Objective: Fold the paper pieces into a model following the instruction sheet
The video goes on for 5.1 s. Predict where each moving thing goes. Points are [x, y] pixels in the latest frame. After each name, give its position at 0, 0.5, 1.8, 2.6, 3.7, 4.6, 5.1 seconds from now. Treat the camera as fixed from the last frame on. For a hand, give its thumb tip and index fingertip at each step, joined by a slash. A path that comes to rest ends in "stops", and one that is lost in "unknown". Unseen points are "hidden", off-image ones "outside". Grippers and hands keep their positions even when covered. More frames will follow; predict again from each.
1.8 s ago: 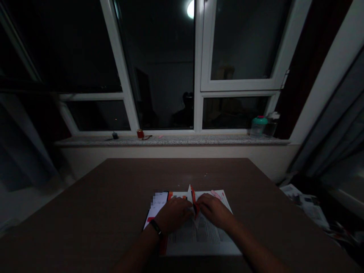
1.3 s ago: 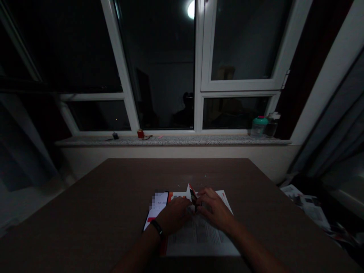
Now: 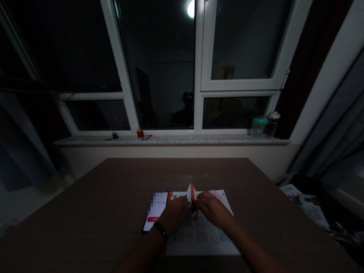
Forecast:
folded red and white printed paper piece: [193, 202] [192, 202] [193, 200] [193, 200] [194, 210] [193, 203] [193, 202]
left hand: [190, 203]/[191, 209] [190, 208]/[192, 205] [190, 213]/[194, 204] [189, 212]/[194, 203] [186, 213]/[193, 206] [193, 222]/[195, 204] [189, 214]/[195, 202]
right hand: [199, 202]/[196, 206] [196, 207]/[193, 204] [198, 211]/[193, 200] [197, 218]/[194, 199] [202, 208]/[196, 209] [198, 219]/[194, 203] [199, 212]/[193, 202]

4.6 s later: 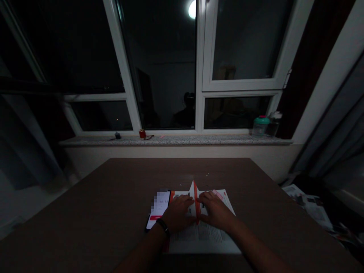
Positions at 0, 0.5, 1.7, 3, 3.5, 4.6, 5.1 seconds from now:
folded red and white printed paper piece: [195, 202] [195, 202] [195, 201] [198, 204] [197, 209] [198, 210] [195, 207]
left hand: [195, 221]/[196, 204] [191, 213]/[196, 201] [197, 220]/[197, 202] [194, 218]/[197, 209] [192, 217]/[195, 208] [192, 215]/[195, 211] [188, 212]/[195, 202]
right hand: [200, 218]/[196, 202] [201, 212]/[194, 201] [199, 215]/[195, 201] [201, 214]/[197, 204] [204, 222]/[194, 207] [205, 208]/[200, 209] [204, 212]/[199, 210]

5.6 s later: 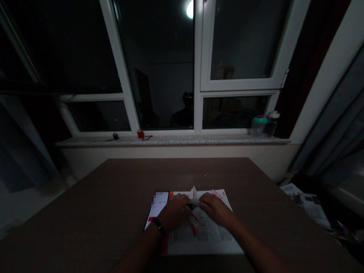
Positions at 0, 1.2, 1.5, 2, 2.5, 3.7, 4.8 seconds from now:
left hand: [189, 211]/[192, 206] [190, 208]/[186, 211] [192, 208]/[188, 210] [194, 206]/[190, 208] [195, 205]/[193, 211] [192, 213]/[195, 209] [198, 225]/[198, 206]
right hand: [200, 204]/[200, 208] [200, 210]/[207, 212] [198, 207]/[205, 210] [197, 206]/[201, 206] [197, 207]/[201, 208] [201, 211]/[198, 206] [201, 219]/[198, 204]

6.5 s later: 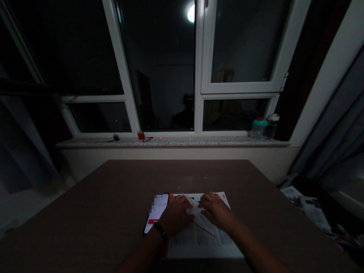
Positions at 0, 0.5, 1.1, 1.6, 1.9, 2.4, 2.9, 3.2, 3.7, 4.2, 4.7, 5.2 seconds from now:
left hand: [193, 218]/[194, 210] [190, 220]/[192, 213] [194, 216]/[194, 216] [192, 212]/[192, 216] [192, 211]/[191, 215] [189, 213]/[191, 212] [186, 214]/[193, 210] [188, 215]/[197, 210] [195, 217]/[197, 215] [194, 219]/[200, 217] [194, 216]/[198, 216] [196, 216]/[196, 217]
right hand: [204, 211]/[199, 209] [205, 216]/[197, 208] [202, 213]/[200, 216] [201, 211]/[201, 216] [201, 211]/[201, 214] [203, 213]/[202, 210] [206, 213]/[204, 212] [204, 209]/[204, 213] [199, 213]/[197, 206] [201, 213]/[197, 208] [201, 223]/[196, 211] [200, 214]/[199, 216]

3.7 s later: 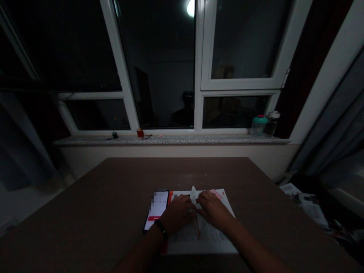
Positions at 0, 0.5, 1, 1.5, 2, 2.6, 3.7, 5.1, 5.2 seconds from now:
left hand: [195, 214]/[197, 212] [194, 216]/[199, 214] [194, 213]/[197, 213] [195, 213]/[196, 214] [195, 211]/[196, 209] [193, 207]/[195, 210] [188, 209]/[191, 207] [195, 211]/[195, 200] [195, 212]/[194, 198]
right hand: [199, 211]/[196, 203] [201, 210]/[197, 205] [200, 220]/[196, 209] [200, 211]/[199, 213] [200, 212]/[201, 215] [200, 208]/[200, 211] [206, 209]/[202, 210] [197, 213]/[199, 206] [197, 214]/[199, 204]

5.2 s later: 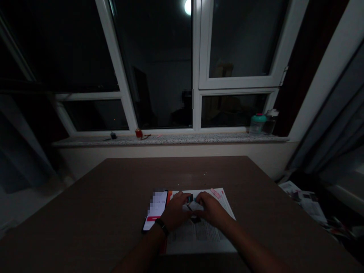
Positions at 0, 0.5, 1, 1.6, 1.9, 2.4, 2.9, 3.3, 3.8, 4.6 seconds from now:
left hand: [194, 211]/[193, 198] [192, 210]/[188, 208] [189, 209]/[193, 206] [192, 209]/[193, 213] [191, 206]/[192, 207] [189, 206]/[188, 207] [185, 204]/[192, 207] [190, 210]/[194, 208] [193, 215]/[195, 210] [192, 211]/[194, 212]
right hand: [196, 213]/[198, 204] [197, 212]/[196, 209] [204, 205]/[200, 203] [200, 210]/[201, 212] [201, 206]/[200, 208] [204, 205]/[203, 207] [202, 215]/[200, 215] [201, 217]/[197, 215] [198, 217]/[197, 216] [197, 211]/[198, 213]

